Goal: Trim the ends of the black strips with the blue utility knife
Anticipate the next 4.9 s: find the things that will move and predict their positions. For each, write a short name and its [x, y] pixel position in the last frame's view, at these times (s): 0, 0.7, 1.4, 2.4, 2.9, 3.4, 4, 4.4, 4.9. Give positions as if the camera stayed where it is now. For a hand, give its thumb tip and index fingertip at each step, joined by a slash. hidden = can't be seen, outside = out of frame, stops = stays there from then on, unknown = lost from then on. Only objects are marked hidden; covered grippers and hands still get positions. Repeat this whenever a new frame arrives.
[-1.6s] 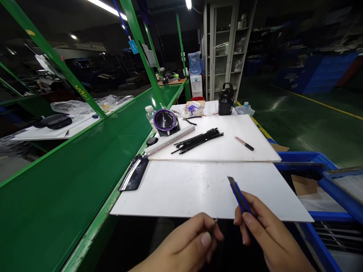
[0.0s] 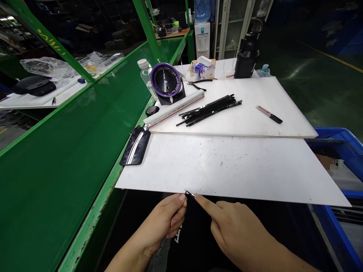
blue utility knife: [196, 198] [195, 197] [195, 197] [194, 197] [194, 197] [195, 198] [197, 198] [213, 208] [213, 209]
left hand: [186, 194]/[185, 209] [186, 194]/[179, 212] [186, 194]/[181, 210] [186, 194]/[179, 212] [187, 194]/[179, 214] [187, 194]/[181, 211] [186, 194]/[181, 211] [187, 194]/[180, 212] [186, 195]/[178, 212]

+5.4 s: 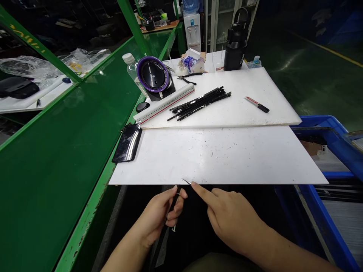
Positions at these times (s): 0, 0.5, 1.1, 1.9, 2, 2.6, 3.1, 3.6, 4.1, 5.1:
blue utility knife: [191, 184] [188, 187] [188, 186] [188, 187] [204, 197] [210, 177] [189, 184] [204, 195] [188, 186] [185, 185]
black strip: [163, 234] [159, 235] [159, 234] [159, 234] [159, 235] [167, 235] [160, 237] [158, 237] [157, 240] [163, 235]
right hand: [213, 205]/[192, 184] [210, 207]/[188, 187] [211, 206]/[190, 187] [210, 209]/[189, 188] [211, 211]/[190, 188] [231, 196]/[212, 173] [207, 200]/[189, 183] [215, 207]/[190, 187] [209, 204]/[189, 186] [205, 199]/[187, 183]

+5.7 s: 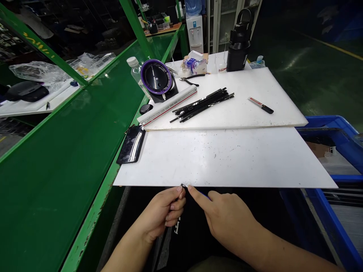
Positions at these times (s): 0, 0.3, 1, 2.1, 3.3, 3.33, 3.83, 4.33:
blue utility knife: [204, 195] [205, 195] [194, 184] [191, 188] [208, 199] [208, 199] [196, 184] [240, 148]
black strip: [163, 237] [162, 239] [168, 236] [164, 236] [162, 242] [162, 242] [164, 242] [184, 196]
left hand: [183, 188]/[179, 199] [183, 189]/[178, 200] [186, 189]/[189, 198] [184, 186]/[183, 199] [186, 186]/[183, 199] [186, 186]/[182, 199] [184, 189]/[183, 200] [197, 191]/[198, 185]
right hand: [213, 208]/[190, 187] [213, 208]/[190, 187] [214, 204]/[195, 184] [213, 208]/[191, 187] [218, 212]/[194, 188] [218, 212]/[194, 188] [220, 204]/[199, 184] [251, 157]/[239, 145]

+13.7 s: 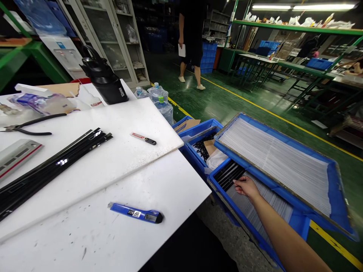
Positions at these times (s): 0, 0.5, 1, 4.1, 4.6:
blue utility knife: [136, 213] [136, 213] [136, 213] [152, 237] outside
right hand: [234, 179]/[234, 180] [232, 181]/[236, 186] [168, 221]/[161, 219] outside outside

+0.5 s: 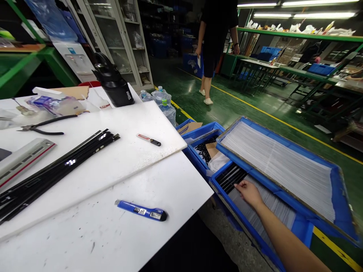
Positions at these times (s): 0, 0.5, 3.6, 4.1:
blue utility knife: [142, 211] [142, 211] [158, 232] outside
right hand: [233, 184]/[237, 189] [173, 218]/[167, 215] outside outside

